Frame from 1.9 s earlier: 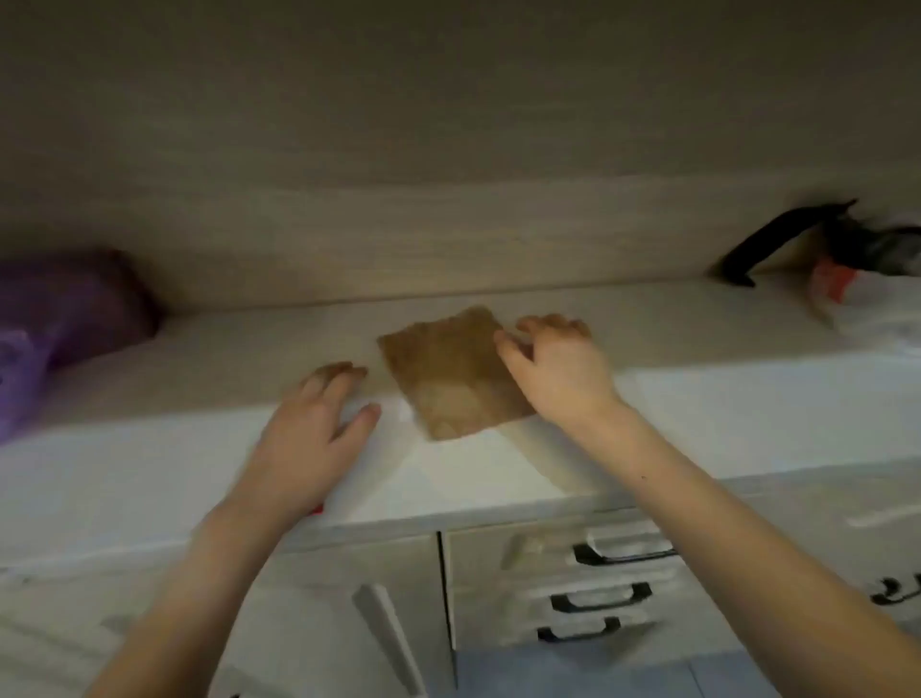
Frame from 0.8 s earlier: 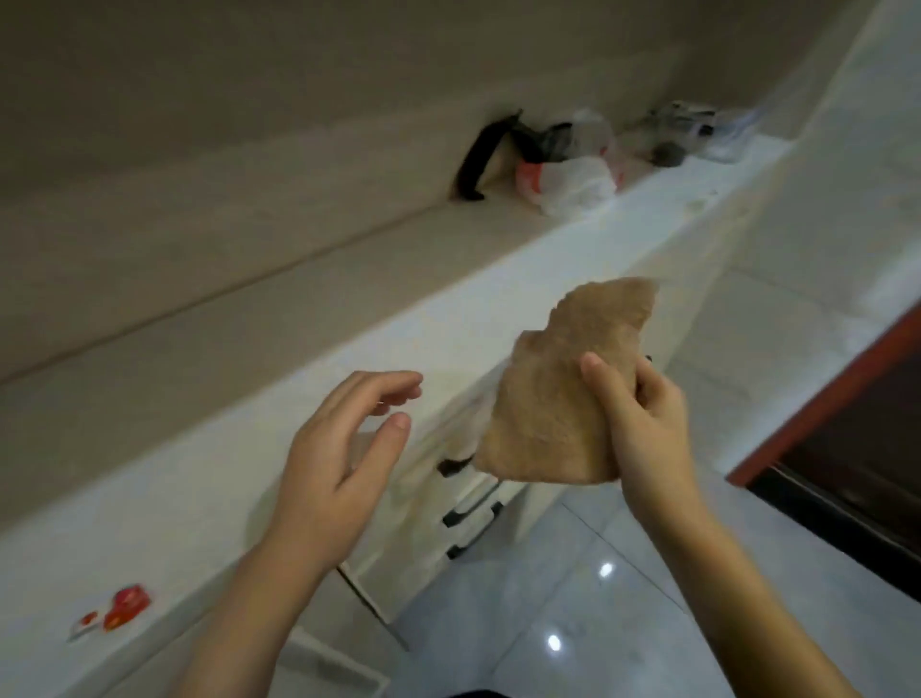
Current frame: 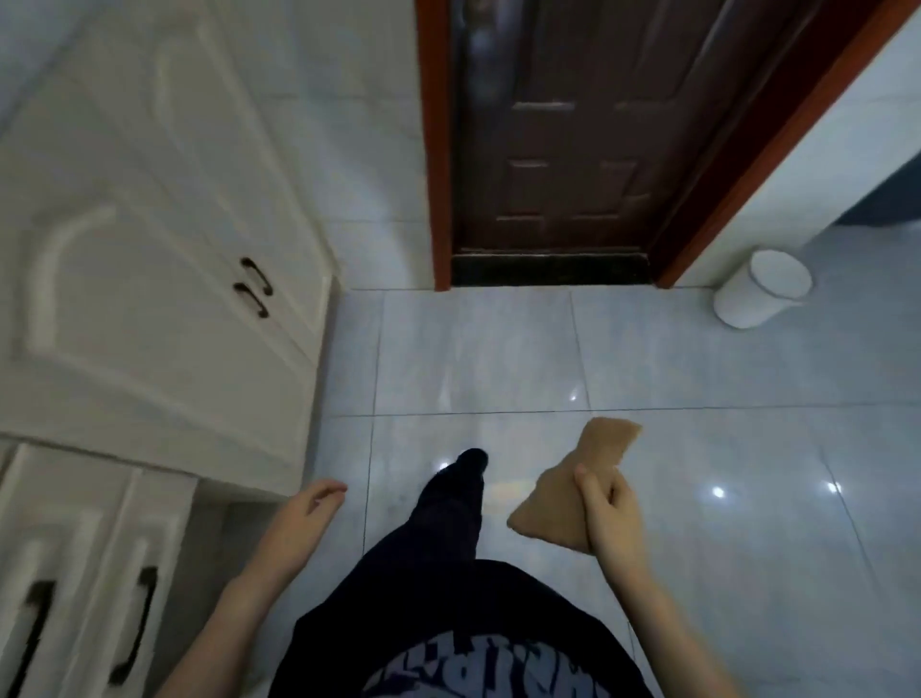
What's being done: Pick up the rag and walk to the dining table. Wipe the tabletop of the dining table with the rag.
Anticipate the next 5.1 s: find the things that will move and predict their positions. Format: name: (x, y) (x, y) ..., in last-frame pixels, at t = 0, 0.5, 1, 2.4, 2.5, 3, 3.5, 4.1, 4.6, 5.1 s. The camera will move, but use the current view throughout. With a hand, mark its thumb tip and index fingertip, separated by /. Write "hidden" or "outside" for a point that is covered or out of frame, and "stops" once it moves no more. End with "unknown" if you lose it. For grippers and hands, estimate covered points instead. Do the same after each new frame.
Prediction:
brown rag: (577, 492) (742, 499) outside outside outside outside outside outside outside outside
left hand: (343, 500)/(353, 499) (587, 322)/(594, 327) (778, 335)/(786, 343) outside outside outside outside outside outside outside
right hand: (576, 469)/(574, 479) (762, 488)/(754, 507) outside outside outside outside outside outside outside outside

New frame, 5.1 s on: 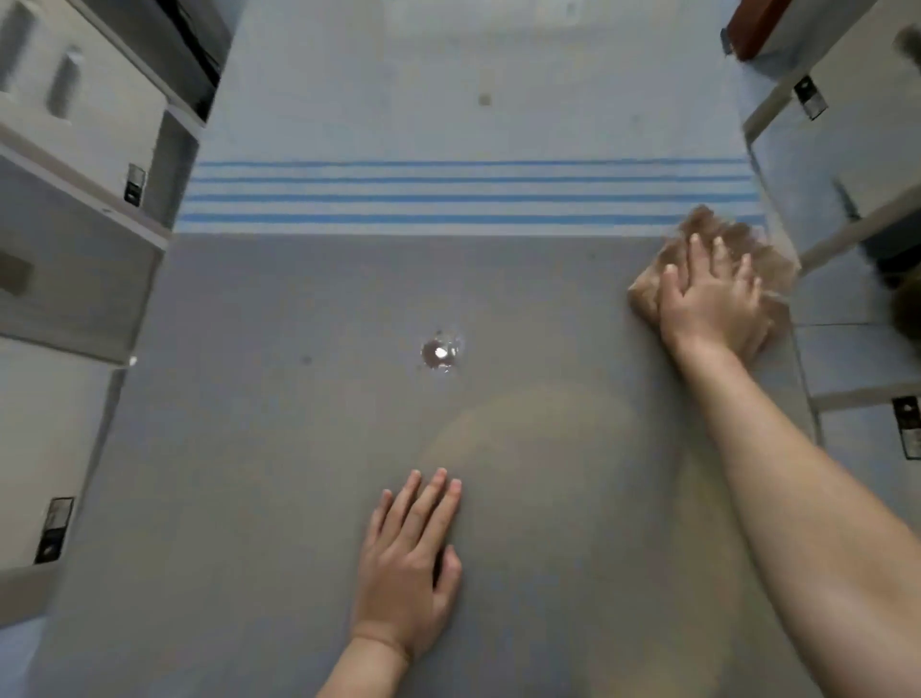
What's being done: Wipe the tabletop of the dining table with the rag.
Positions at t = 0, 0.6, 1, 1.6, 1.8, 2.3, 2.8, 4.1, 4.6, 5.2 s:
brown rag: (714, 286) (667, 293) (438, 364) outside (650, 587) outside (562, 392) (334, 483) (309, 594) (327, 556)
left hand: (449, 550)/(456, 484) (445, 554)/(453, 485) (440, 549)/(446, 486) (444, 548)/(447, 484) (444, 549)/(448, 485) (444, 550)/(449, 486) (443, 549)/(449, 487) (91, 682)/(90, 619) stops
right hand: (665, 271)/(687, 244) (627, 296)/(636, 261) (400, 398)/(389, 360) outside (605, 613)/(592, 547) outside (519, 404)/(517, 358) (295, 512)/(288, 460) (296, 642)/(256, 599) (313, 604)/(277, 559)

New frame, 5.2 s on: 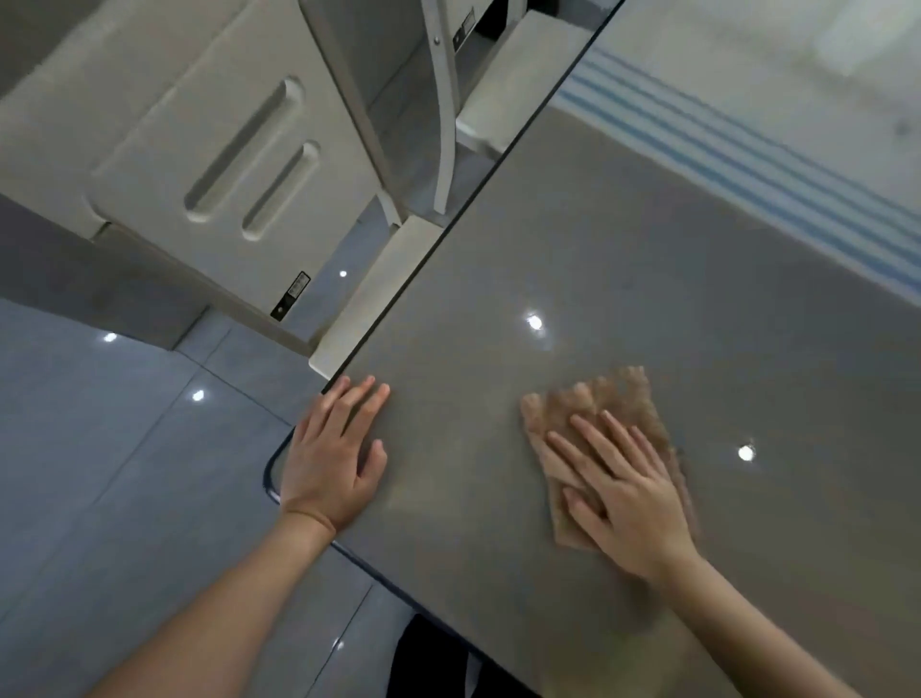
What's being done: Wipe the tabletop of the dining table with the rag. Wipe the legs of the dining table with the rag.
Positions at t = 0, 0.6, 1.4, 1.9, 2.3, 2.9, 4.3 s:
brown rag: (607, 458) (571, 388) (614, 329) (523, 243) (716, 422) (527, 490) outside
left hand: (376, 440)/(381, 388) (379, 441)/(385, 389) (380, 444)/(388, 394) (379, 438)/(383, 388) (380, 436)/(381, 386) (378, 439)/(384, 388) outside
right hand: (570, 486)/(556, 434) (541, 421)/(519, 374) (582, 363)/(560, 316) (479, 251)/(484, 211) (681, 435)/(675, 384) (481, 495)/(492, 445) outside

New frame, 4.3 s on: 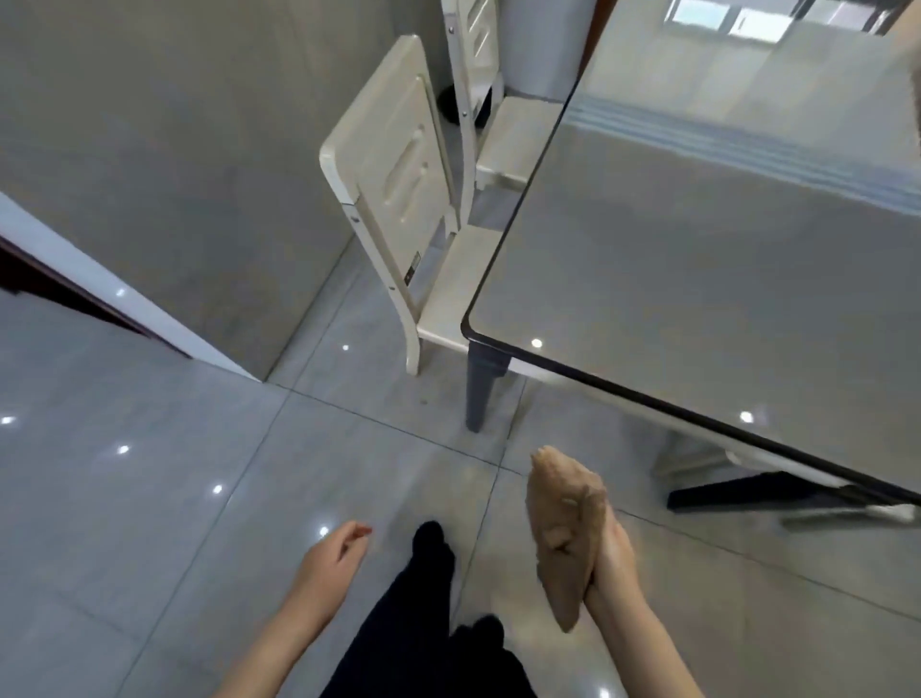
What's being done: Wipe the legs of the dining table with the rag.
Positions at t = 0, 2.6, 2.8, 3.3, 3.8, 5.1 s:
brown rag: (566, 528) (482, 380) (476, 406) (474, 400) (470, 407) (465, 429)
left hand: (365, 544)/(376, 538) (472, 361)/(478, 358) (470, 361)/(481, 354) (478, 371)/(481, 356) stops
right hand: (576, 491)/(562, 490) (482, 374)/(481, 367) (475, 396)/(490, 387) (473, 396)/(479, 392) (467, 404)/(484, 396) (473, 421)/(480, 412)

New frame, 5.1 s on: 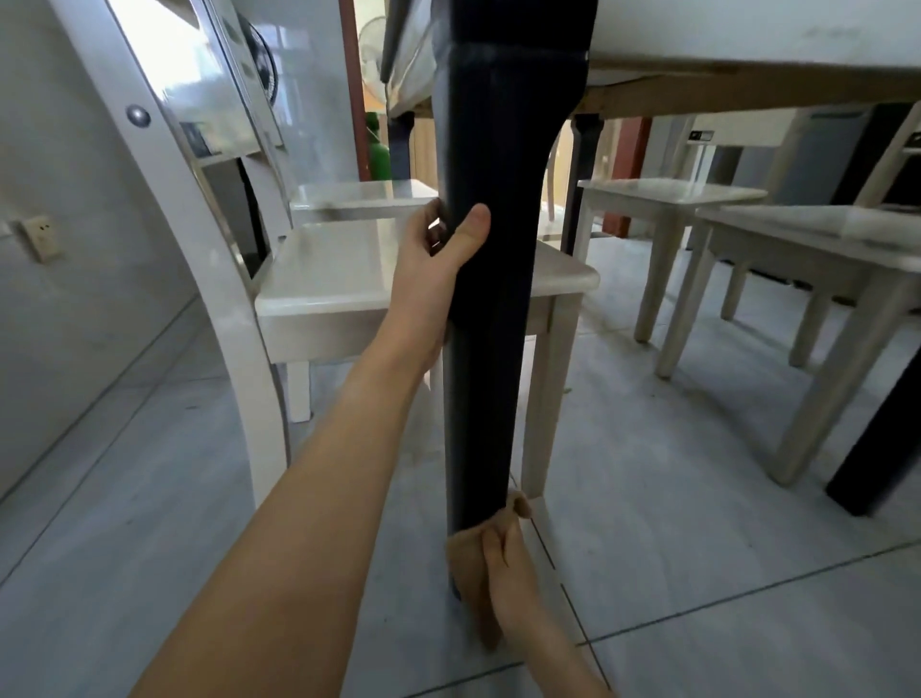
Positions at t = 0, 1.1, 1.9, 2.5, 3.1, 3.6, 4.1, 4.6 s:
brown rag: (482, 558) (525, 684) hidden hidden hidden hidden hidden outside
left hand: (490, 212)/(464, 207) (419, 624)/(426, 625) unknown
right hand: (490, 522)/(492, 494) (567, 640)/(541, 639) unknown

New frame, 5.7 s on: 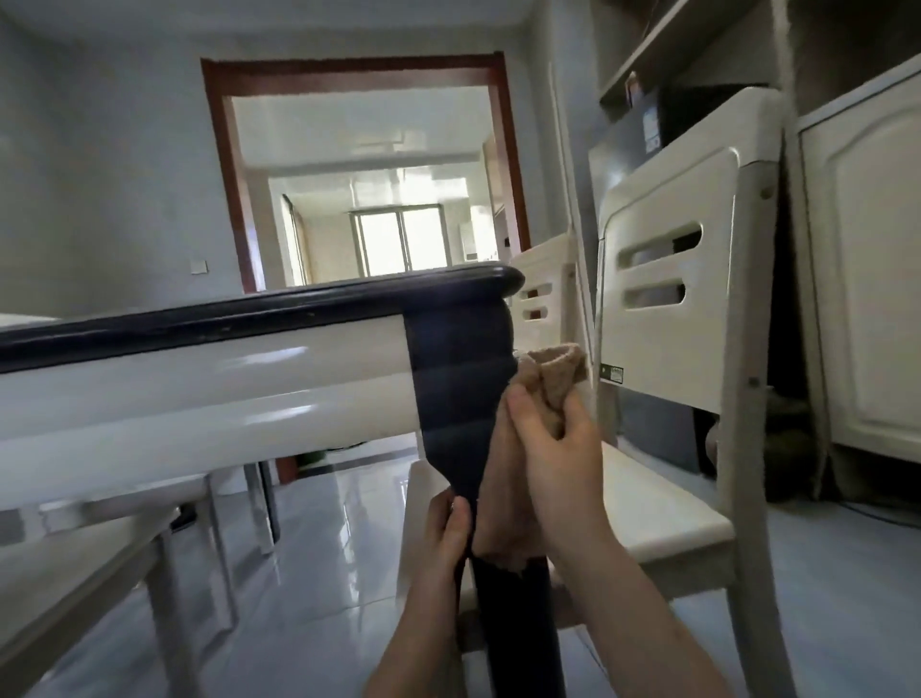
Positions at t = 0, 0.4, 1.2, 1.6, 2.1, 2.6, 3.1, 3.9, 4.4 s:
brown rag: (522, 446) (528, 463) (560, 620) (563, 650) outside outside outside (551, 649) (550, 678)
left hand: (468, 494)/(475, 471) (472, 489)/(478, 480) (475, 495)/(484, 483) (471, 524)/(472, 496) (481, 584)/(481, 549) (478, 581)/(487, 566) (482, 586)/(482, 553) (483, 590)/(482, 547) (486, 586)/(482, 544)
right hand: (515, 386)/(517, 376) (526, 400)/(526, 383) (538, 604)/(543, 571) (537, 631)/(542, 591) outside outside outside (506, 659)/(532, 609) (506, 672)/(554, 610)

